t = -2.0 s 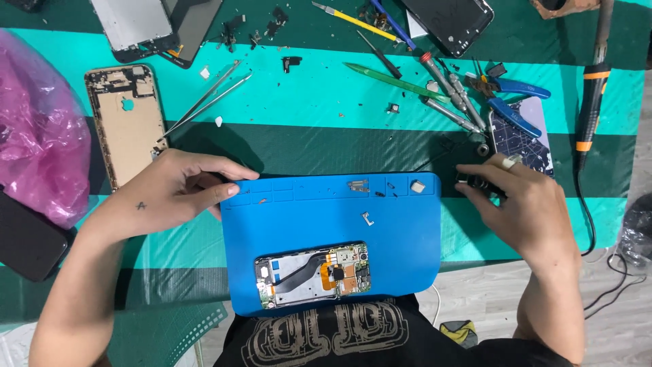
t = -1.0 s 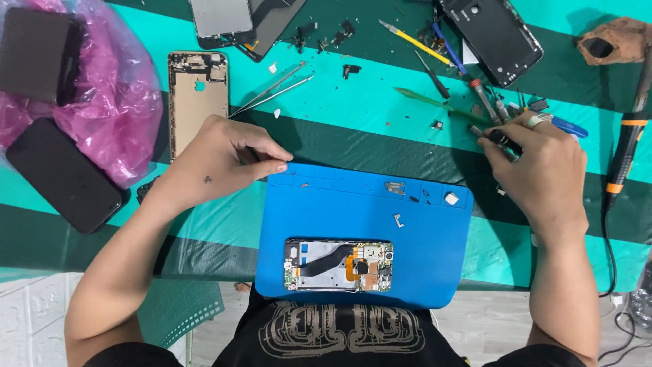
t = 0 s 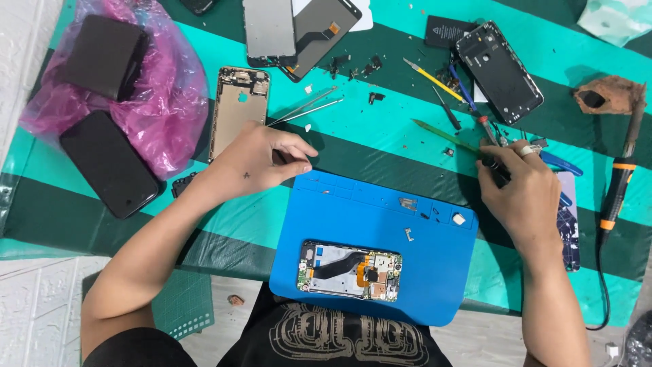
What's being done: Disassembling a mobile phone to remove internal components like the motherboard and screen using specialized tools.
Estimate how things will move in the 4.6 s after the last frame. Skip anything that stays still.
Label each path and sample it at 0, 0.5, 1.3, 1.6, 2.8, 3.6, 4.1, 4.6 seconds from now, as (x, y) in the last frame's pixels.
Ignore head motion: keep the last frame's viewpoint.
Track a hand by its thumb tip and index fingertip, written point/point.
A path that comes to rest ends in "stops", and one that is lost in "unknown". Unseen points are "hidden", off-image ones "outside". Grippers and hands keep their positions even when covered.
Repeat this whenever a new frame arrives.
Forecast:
metal tweezers: (308, 107) (308, 107) (301, 105) (309, 111) (332, 122) stops
left hand: (312, 170)/(317, 157) (272, 107)/(274, 103) (275, 120)/(275, 111) (282, 121)/(286, 109) (331, 45)/(335, 41) (361, 69)/(361, 64) (370, 56)/(369, 63) (364, 51)/(371, 54)

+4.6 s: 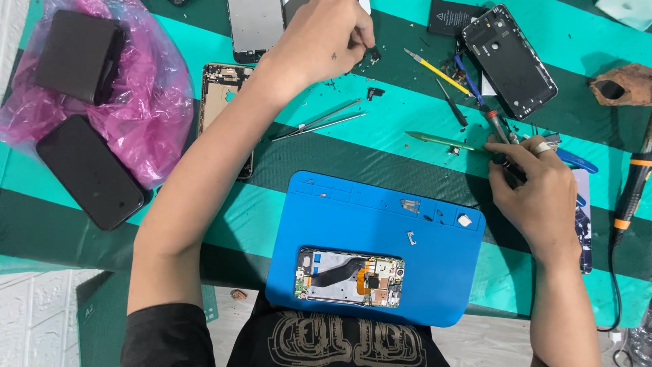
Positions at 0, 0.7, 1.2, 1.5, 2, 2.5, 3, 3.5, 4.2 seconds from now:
black-handled screwdriver: (508, 165) (509, 167) (511, 174) (504, 169) (564, 169) (613, 178) (615, 257) hidden hidden
yellow craft knife: (440, 73) (440, 73) (457, 84) (455, 67) (414, 59) (382, 78) stops
green plastic spudger: (448, 143) (448, 143) (448, 167) (450, 167) (507, 144) (545, 130) (529, 141) stops
patterned phone case with white interior: (581, 218) (581, 218) (581, 218) (581, 218) (581, 218) (581, 218) (603, 225) outside outside
silver precision screwdriver: hidden hidden hidden hidden (505, 192) (505, 192) (505, 192) (506, 168) (511, 173)
left hand: (360, 41)/(367, 44) (374, 50)/(371, 54) (420, 68)/(440, 67) (422, 53)/(444, 55) (391, 59)/(396, 57) (463, 103)/(456, 108) (507, 186)/(508, 180) (507, 160)/(526, 162) (503, 162)/(532, 165)
right hand: (495, 163)/(490, 144) (497, 165)/(491, 142) (488, 173)/(486, 156) (486, 171)/(493, 157) (545, 170)/(548, 155) (582, 168)/(601, 171) (557, 251)/(599, 239) outside outside

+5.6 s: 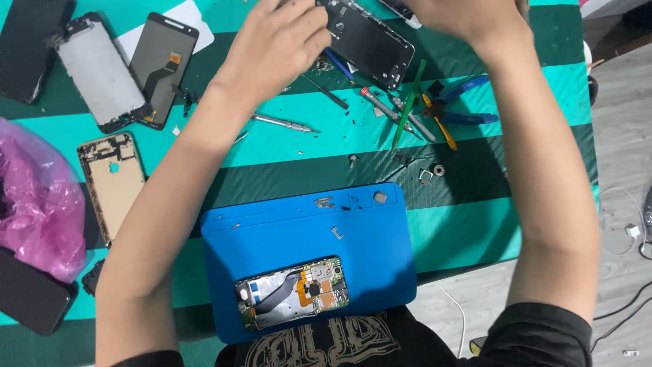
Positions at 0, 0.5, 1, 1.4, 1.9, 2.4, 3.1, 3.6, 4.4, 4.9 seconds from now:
black-handled screwdriver: hidden (424, 133) (400, 165) (397, 165) (413, 70) (388, 29) (403, 56) (444, 2) outside outside
black phone back housing: (365, 43) (316, 121) (311, 132) (321, 123) (210, 80) (209, 99) (203, 94) stops
black phone battery: (298, 20) (298, 20) (298, 20) (298, 20) (298, 20) (298, 20) (314, 10) hidden hidden (303, 1)
silver phone battery: (358, 57) (358, 57) (358, 57) (358, 57) (358, 57) (358, 57) (374, 44) (403, 2) (392, 59) (476, 2)
left hand: (315, 28)/(317, 33) (242, 133)/(255, 135) (213, 134)/(229, 132) (232, 139)/(243, 133) (158, 81)/(162, 98) (179, 91)/(192, 85) (295, 27)/(290, 7) unknown

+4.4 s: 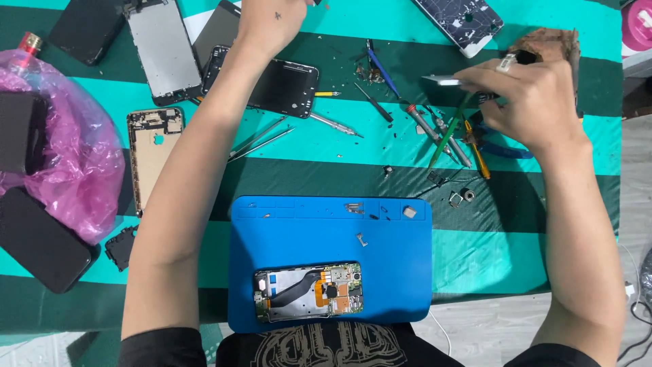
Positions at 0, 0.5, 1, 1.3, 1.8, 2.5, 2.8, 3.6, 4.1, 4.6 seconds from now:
black-handled screwdriver: (552, 39) (583, 42) (535, 38) (484, 48) (444, 124) (503, 71) (503, 78) (488, 93) (495, 81) (500, 83)
black phone battery: hidden (367, 12) (382, 20) (354, 22) hidden hidden hidden hidden hidden hidden
silver phone battery: (445, 81) (533, 42) (476, 51) (439, 64) stops
blue pry tool: (383, 69) (383, 69) (383, 69) (388, 84) (389, 58) (369, 57) (370, 53) (365, 57) hidden hidden
red-capped screwdriver: (427, 128) (427, 128) (427, 128) (427, 128) (420, 117) (461, 70) (463, 75) (450, 82) (462, 64) (467, 65)
left hand: outside/(307, 7) (331, 19)/(345, 11) (373, 69)/(384, 57) (380, 73)/(389, 69) (380, 56)/(389, 49) (354, 50)/(367, 43) (356, 55)/(367, 50) (357, 57)/(370, 52) (376, 67)/(386, 64) (376, 78)/(384, 71)
right hand: (495, 91)/(461, 77) (564, 27)/(564, 33) (506, 42)/(511, 20) (466, 52)/(475, 35) (428, 126)/(442, 125) (478, 76)/(475, 75) (472, 82)/(476, 77) (458, 87)/(463, 78) (470, 70)/(474, 62) (472, 71)/(482, 64)

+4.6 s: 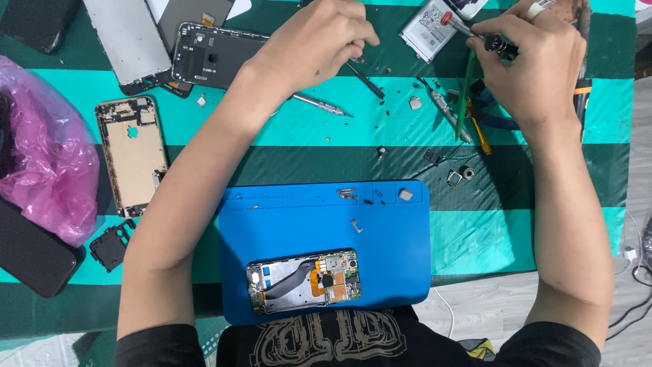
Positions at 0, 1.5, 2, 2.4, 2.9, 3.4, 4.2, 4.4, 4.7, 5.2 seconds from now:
black-handled screwdriver: (500, 47) (465, 94) (492, 63) (493, 67) (500, 72) (454, 199) (445, 170) (427, 169) (418, 173) (424, 185)
red-capped screwdriver: (464, 29) (427, 57) stops
silver screwdriver with dark tip: (447, 112) (447, 110) (464, 106) (452, 112) (426, 109) stops
small square silver component: (405, 195) (405, 195) (405, 195) (405, 195) (405, 195) (405, 195) (401, 185) (385, 187) (377, 193) (370, 195)
left hand: (362, 50)/(371, 42) (364, 41)/(377, 40) (365, 43)/(382, 37) (380, 56)/(388, 48) (403, 72)/(409, 67) (356, 186)/(369, 181) (363, 200)/(373, 180) (378, 200)/(387, 179) (374, 199)/(384, 181) (364, 193)/(373, 191)
right hand: (469, 35)/(479, 26) (432, 99)/(446, 85) (458, 71)/(457, 73) (450, 80)/(451, 72) (471, 78)/(468, 78) (426, 205)/(425, 181) (408, 179)/(403, 194) (395, 180)/(388, 192) (387, 186)/(378, 193) (372, 199)/(371, 188)

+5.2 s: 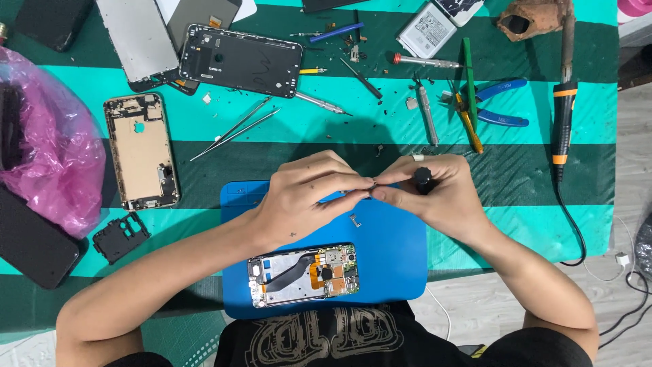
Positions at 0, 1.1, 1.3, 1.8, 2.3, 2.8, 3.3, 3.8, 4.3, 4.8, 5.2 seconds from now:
blue silicone repair mat: (324, 246) (324, 246) (324, 246) (324, 246) (324, 246) (324, 246) (322, 242) (318, 224) (316, 190) (319, 176) (310, 177)
opened phone with exposed motherboard: (304, 275) (304, 275) (304, 275) (304, 275) (304, 275) (304, 275) (304, 275) (297, 252) (293, 216) (297, 204) (294, 205)
black-handled screwdriver: (423, 179) (342, 199) (346, 199) (440, 143) (491, 109) (445, 157) (426, 171) (419, 147) (412, 110) (416, 93) (422, 154)
small square silver component: (372, 190) (318, 137) (322, 150) (363, 164) (402, 177) (402, 186) (402, 186) (399, 169) (395, 132) (395, 118) (387, 119)
left hand: (366, 186)/(375, 183) (309, 140)/(321, 133) (311, 150)/(321, 150) (326, 137)/(338, 134) (403, 177)/(401, 186) (314, 200)/(313, 172) (241, 183)/(246, 192) (241, 154)/(251, 158) (235, 114)/(244, 123) (233, 105)/(241, 109) (303, 241)/(306, 181)
right hand: (373, 193)/(373, 183) (343, 200)/(335, 195) (349, 199)/(334, 195) (400, 144)/(399, 136) (447, 100)/(451, 97) (420, 168)/(418, 158) (407, 183)/(408, 175) (406, 157)/(413, 160) (406, 120)/(416, 124) (409, 109)/(413, 104) (398, 149)/(394, 148)

